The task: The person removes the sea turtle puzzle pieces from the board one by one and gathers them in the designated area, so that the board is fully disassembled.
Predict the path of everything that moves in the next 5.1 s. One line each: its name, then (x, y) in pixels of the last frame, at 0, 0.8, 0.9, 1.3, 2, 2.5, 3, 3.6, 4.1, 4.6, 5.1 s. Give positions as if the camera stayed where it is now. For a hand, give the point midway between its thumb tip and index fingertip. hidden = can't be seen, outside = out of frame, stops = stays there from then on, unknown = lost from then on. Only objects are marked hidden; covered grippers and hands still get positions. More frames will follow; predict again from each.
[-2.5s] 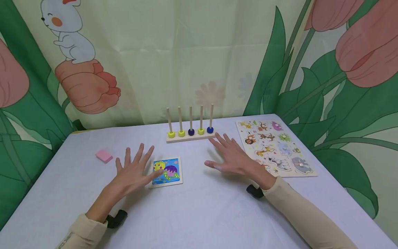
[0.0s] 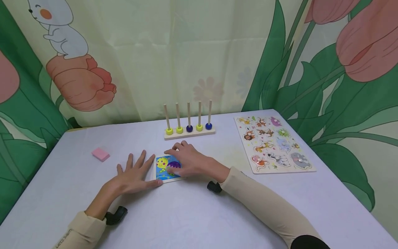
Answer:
right hand: (167, 163) (159, 165) (158, 165) (158, 165) (158, 165) (158, 165) (158, 164) (158, 164) (159, 163) stops

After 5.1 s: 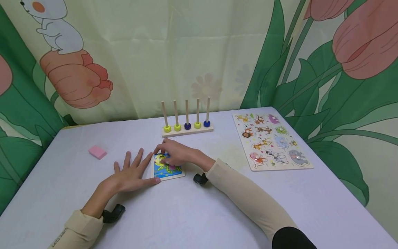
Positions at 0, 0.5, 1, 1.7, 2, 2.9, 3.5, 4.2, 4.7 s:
yellow and blue turtle head puzzle piece: (159, 158) (159, 157) (164, 156) (183, 155) (186, 154) stops
right hand: (158, 159) (159, 158) (165, 157) (184, 155) (188, 155) (189, 154) (193, 154) (190, 154) (183, 155)

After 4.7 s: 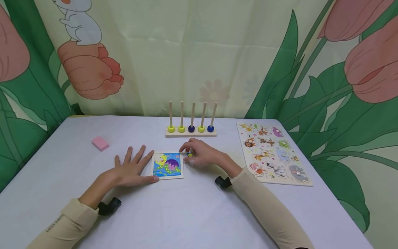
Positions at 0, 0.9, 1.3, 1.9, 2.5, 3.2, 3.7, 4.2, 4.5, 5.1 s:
right hand: (184, 157) (169, 160) (166, 161) (165, 161) (165, 161) (166, 161) stops

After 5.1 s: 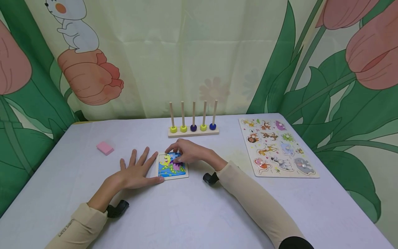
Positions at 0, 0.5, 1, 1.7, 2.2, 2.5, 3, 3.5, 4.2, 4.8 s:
blue puzzle piece with yellow patch: (171, 156) (171, 156) (173, 155) (188, 152) (200, 152) (205, 153) (206, 153) (206, 154) (206, 154) hidden
right hand: (171, 159) (171, 158) (174, 156) (189, 154) (201, 154) (206, 154) (208, 155) (208, 155) (207, 156) (196, 155)

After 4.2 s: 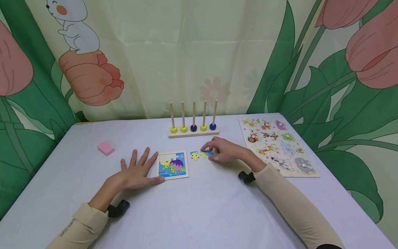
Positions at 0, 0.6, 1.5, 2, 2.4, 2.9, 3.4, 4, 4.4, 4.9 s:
right hand: (207, 155) (196, 155) (180, 160) (181, 161) (181, 161) (181, 161) (181, 161) (180, 158) stops

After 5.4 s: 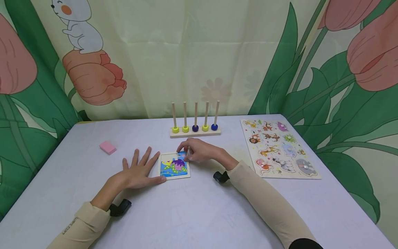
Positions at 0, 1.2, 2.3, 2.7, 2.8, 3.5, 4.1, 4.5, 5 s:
blue corner puzzle piece with pink spot: (182, 155) (202, 152) (220, 153) (219, 153) (219, 153) (219, 154) (219, 154) hidden hidden
right hand: (182, 157) (203, 154) (222, 154) (222, 154) (222, 154) (222, 154) (214, 153) (199, 154) (182, 160)

